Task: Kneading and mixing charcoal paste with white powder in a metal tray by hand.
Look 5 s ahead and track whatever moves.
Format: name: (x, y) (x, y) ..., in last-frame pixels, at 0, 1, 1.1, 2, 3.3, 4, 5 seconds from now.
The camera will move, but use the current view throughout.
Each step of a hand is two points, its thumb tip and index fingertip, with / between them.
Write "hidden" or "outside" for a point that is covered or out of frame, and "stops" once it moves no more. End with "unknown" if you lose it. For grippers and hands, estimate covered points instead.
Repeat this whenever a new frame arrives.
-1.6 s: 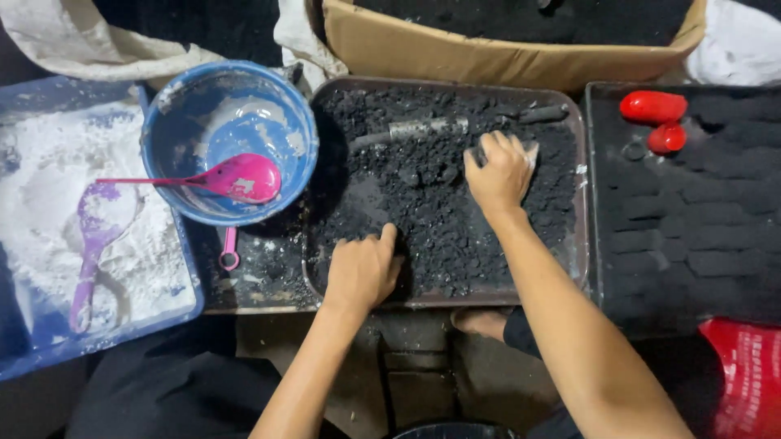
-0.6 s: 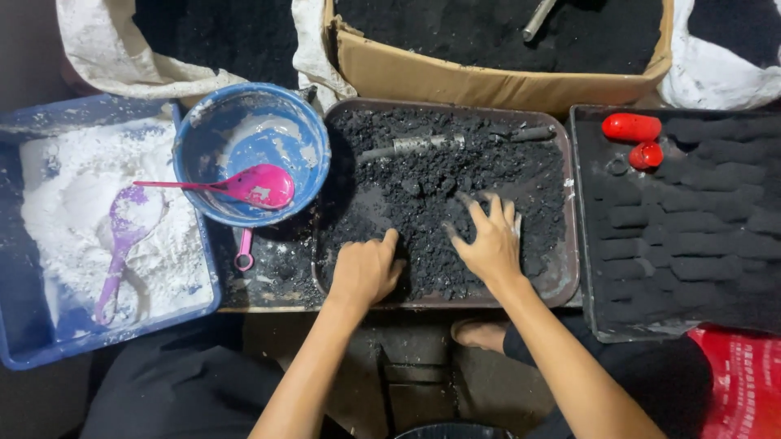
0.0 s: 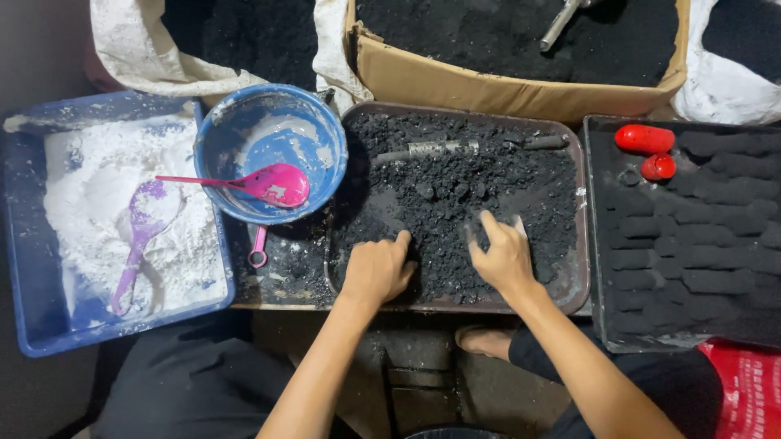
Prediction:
right hand: (469, 241)/(478, 217) (445, 196)/(454, 195) (452, 186)/(464, 186) (465, 237)/(498, 198) (482, 250)/(499, 210) (476, 265)/(493, 199) (467, 254)/(493, 203)

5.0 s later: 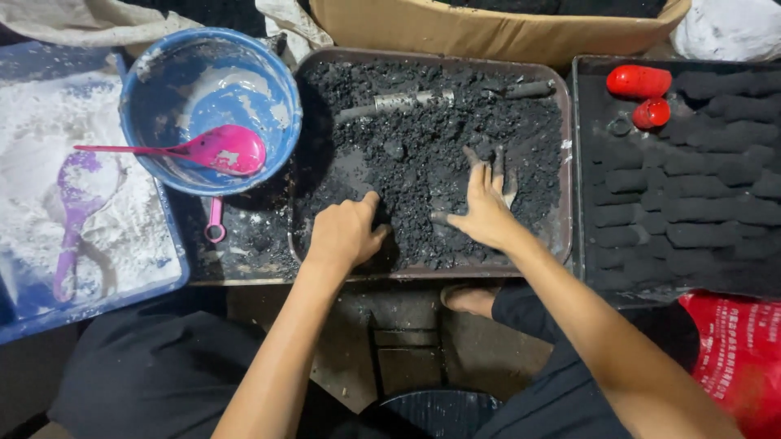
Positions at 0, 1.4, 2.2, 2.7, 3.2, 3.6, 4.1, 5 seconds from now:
left hand: (384, 230)/(372, 201) (383, 230)/(372, 200) (383, 233)/(372, 203) (383, 232)/(370, 205) (380, 231)/(369, 205) (382, 231)/(372, 203) (365, 227)/(367, 200) (348, 240)/(351, 209)
right hand: (442, 218)/(470, 160) (450, 219)/(471, 168) (466, 222)/(477, 171) (455, 226)/(467, 161) (446, 215)/(463, 157) (454, 225)/(459, 153) (474, 190)/(499, 156) (420, 221)/(435, 217)

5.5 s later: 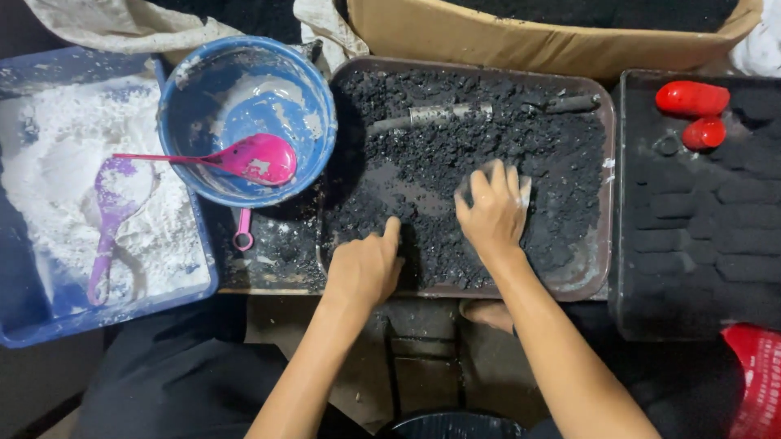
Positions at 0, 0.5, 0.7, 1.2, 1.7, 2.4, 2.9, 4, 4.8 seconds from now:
left hand: (396, 265)/(390, 223) (413, 215)/(391, 181) (419, 204)/(389, 148) (438, 199)/(421, 153) (423, 190)/(401, 152) (432, 240)/(424, 198) (425, 281)/(423, 240) (428, 281)/(428, 250) (425, 275)/(431, 247)
right hand: (464, 187)/(475, 191) (509, 140)/(565, 128) (490, 130)/(550, 119) (449, 160)/(509, 128) (441, 194)/(475, 145) (443, 190)/(458, 160) (460, 247)/(468, 242) (451, 216)/(468, 195) (450, 168)/(482, 119)

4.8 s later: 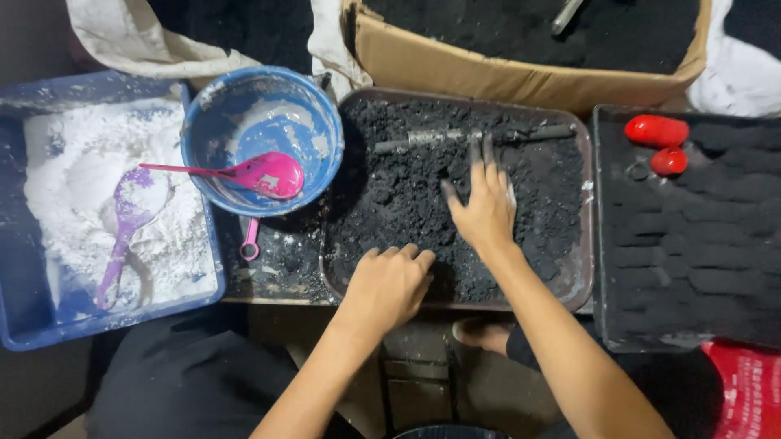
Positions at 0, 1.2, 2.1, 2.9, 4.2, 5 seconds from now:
black charcoal paste: (444, 205) (450, 210) (458, 210) (456, 210) (456, 207) (465, 207)
left hand: (422, 281)/(428, 256) (429, 275)/(434, 259) (430, 277)/(437, 262) (433, 285)/(438, 271) (422, 279)/(431, 261) (454, 230)/(404, 192)
right hand: (445, 185)/(473, 141) (468, 181)/(474, 175) (494, 281)/(516, 206) (475, 286)/(510, 206) (477, 278)/(512, 226) (513, 210)/(552, 197)

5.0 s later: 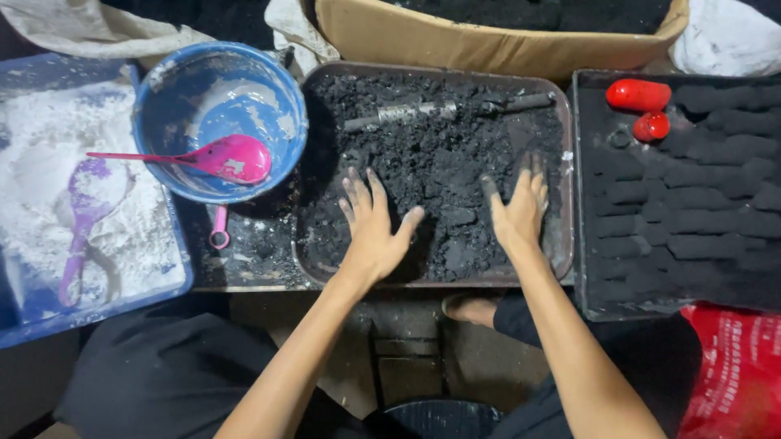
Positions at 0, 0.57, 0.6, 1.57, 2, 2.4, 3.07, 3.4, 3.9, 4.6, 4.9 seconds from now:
black charcoal paste: (437, 185) (433, 179) (432, 180) (423, 182) stops
left hand: (422, 209)/(371, 173) (428, 219)/(429, 184) (425, 220)/(429, 185) (351, 252)/(360, 222) (365, 244)/(371, 218) (390, 264)/(400, 239) (366, 262)/(374, 234) (349, 254)/(359, 225) (347, 253)/(360, 213) (392, 297)/(422, 270) (405, 291)/(417, 277)
right hand: (488, 185)/(528, 170) (415, 196)/(454, 142) (413, 196)/(449, 144) (435, 151)/(450, 136) (452, 187)/(448, 197) (422, 157)/(437, 172) (379, 179)/(405, 157) (389, 218)/(400, 181) (417, 192)/(423, 189) (423, 176)/(430, 159) (436, 153)/(445, 136)

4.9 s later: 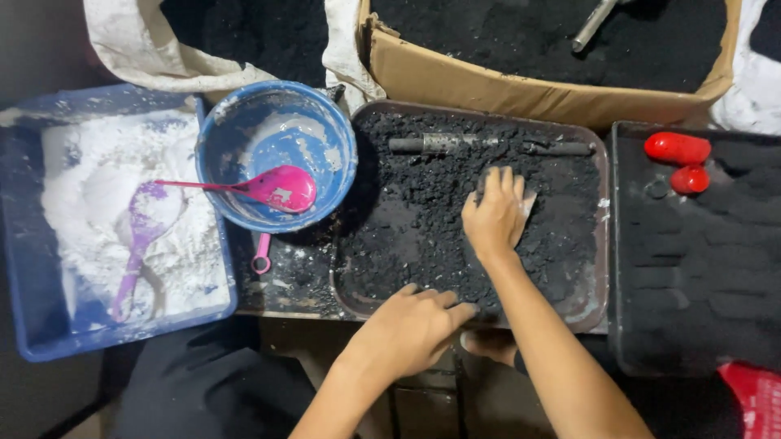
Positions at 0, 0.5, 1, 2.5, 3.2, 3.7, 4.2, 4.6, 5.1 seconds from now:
left hand: (449, 334)/(461, 321) (430, 320)/(446, 297) (428, 321)/(442, 295) (421, 302)/(434, 284) (440, 305)/(453, 285) (417, 285)/(432, 266) (410, 283)/(422, 264) stops
right hand: (478, 194)/(488, 178) (480, 185)/(504, 180) (462, 225)/(476, 222) (492, 245)/(532, 219) (483, 214)/(500, 213) (496, 212)/(506, 190) (454, 272)/(504, 214) (481, 235)/(490, 211) (494, 198)/(504, 189)

